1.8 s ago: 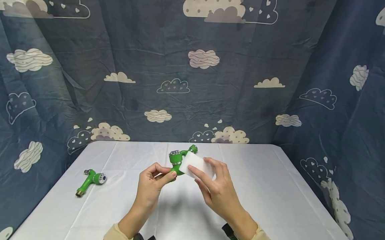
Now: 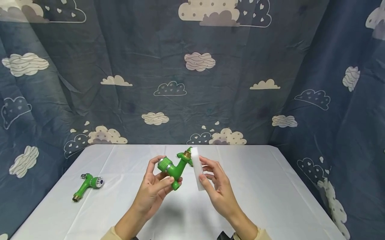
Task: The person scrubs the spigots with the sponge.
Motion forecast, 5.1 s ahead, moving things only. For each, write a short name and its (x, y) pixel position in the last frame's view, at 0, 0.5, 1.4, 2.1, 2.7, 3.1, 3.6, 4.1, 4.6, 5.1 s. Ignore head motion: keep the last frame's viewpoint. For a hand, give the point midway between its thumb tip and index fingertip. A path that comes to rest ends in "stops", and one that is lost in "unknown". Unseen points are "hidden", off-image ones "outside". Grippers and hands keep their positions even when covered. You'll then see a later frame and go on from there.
green spigot: (175, 171) (181, 176) (169, 164) (172, 165) (172, 164) (177, 168) (177, 170) (180, 178) (171, 166) (177, 176)
white sponge: (198, 168) (196, 171) (191, 177) (190, 179) (195, 168) (194, 169) (191, 170) (192, 168) (197, 166) (188, 169)
left hand: (175, 166) (178, 173) (167, 167) (173, 168) (175, 167) (180, 170) (180, 170) (185, 174) (174, 166) (182, 172)
right hand: (204, 166) (204, 166) (200, 169) (198, 170) (202, 170) (200, 171) (200, 171) (197, 172) (202, 170) (194, 175)

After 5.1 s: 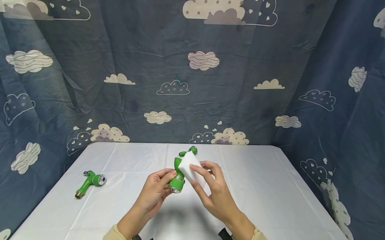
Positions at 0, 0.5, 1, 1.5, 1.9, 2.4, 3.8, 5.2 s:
green spigot: (179, 175) (172, 166) (152, 161) (140, 161) (146, 165) (147, 167) (142, 168) (142, 168)
white sponge: (191, 168) (198, 167) (211, 161) (215, 159) (217, 158) (218, 158) (226, 158) (221, 159)
left hand: (184, 171) (175, 165) (158, 159) (147, 163) (151, 166) (153, 167) (188, 153) (196, 154)
right hand: (197, 174) (205, 169) (216, 161) (222, 159) (223, 158) (225, 160) (232, 159) (227, 160)

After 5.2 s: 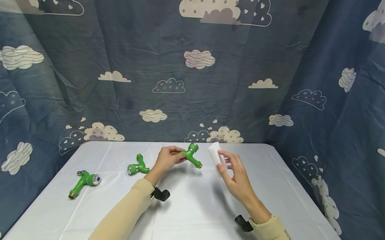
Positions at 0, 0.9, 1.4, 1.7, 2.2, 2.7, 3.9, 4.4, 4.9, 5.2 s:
green spigot: (190, 155) (184, 173) (182, 170) (177, 166) (178, 166) (175, 162) (179, 167) (182, 168) (177, 165) (179, 167)
white sponge: (217, 157) (196, 165) (205, 161) (202, 163) (199, 165) (210, 159) (204, 167) (203, 170) (209, 164) (204, 167)
left hand: (192, 152) (186, 172) (179, 171) (175, 170) (177, 172) (172, 169) (174, 168) stops
right hand: (223, 158) (199, 172) (209, 166) (206, 169) (203, 170) (213, 164) (211, 162) (213, 162) (217, 160) (211, 164)

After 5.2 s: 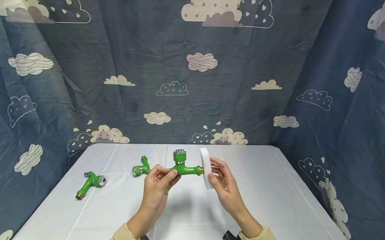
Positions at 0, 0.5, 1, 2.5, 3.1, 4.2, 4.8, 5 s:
green spigot: (182, 168) (186, 172) (185, 170) (183, 168) (178, 165) (194, 182) (191, 182) (189, 180)
white sponge: (206, 168) (204, 172) (205, 172) (207, 168) (214, 163) (213, 164) (210, 172) (211, 171)
left hand: (179, 171) (182, 172) (182, 172) (179, 171) (176, 167) (192, 180) (189, 176) (186, 174)
right hand: (213, 165) (213, 165) (217, 165) (217, 162) (221, 161) (219, 163) (221, 167) (221, 167)

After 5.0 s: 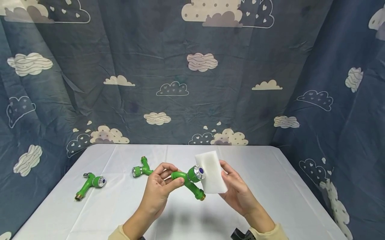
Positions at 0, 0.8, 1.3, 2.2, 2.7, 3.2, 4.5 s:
green spigot: (189, 181) (183, 178) (181, 179) (186, 175) (192, 182) (192, 183) (180, 180)
white sponge: (211, 172) (203, 171) (199, 173) (206, 166) (203, 166) (209, 169) (201, 170)
right hand: (222, 167) (210, 169) (206, 170) (212, 168) (208, 171) (218, 164) (207, 175)

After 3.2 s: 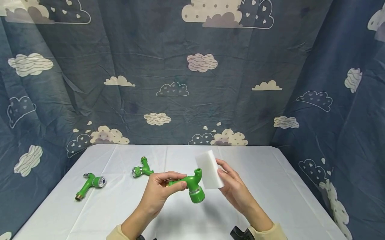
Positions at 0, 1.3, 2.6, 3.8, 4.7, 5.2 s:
green spigot: (192, 183) (180, 180) (184, 172) (178, 178) (186, 170) (182, 168)
white sponge: (209, 169) (201, 170) (209, 165) (197, 173) (202, 172) (218, 161)
left hand: (192, 180) (190, 178) (185, 179) (185, 178) (185, 174) (183, 172)
right hand: (218, 164) (207, 175) (214, 169) (203, 178) (209, 167) (228, 157)

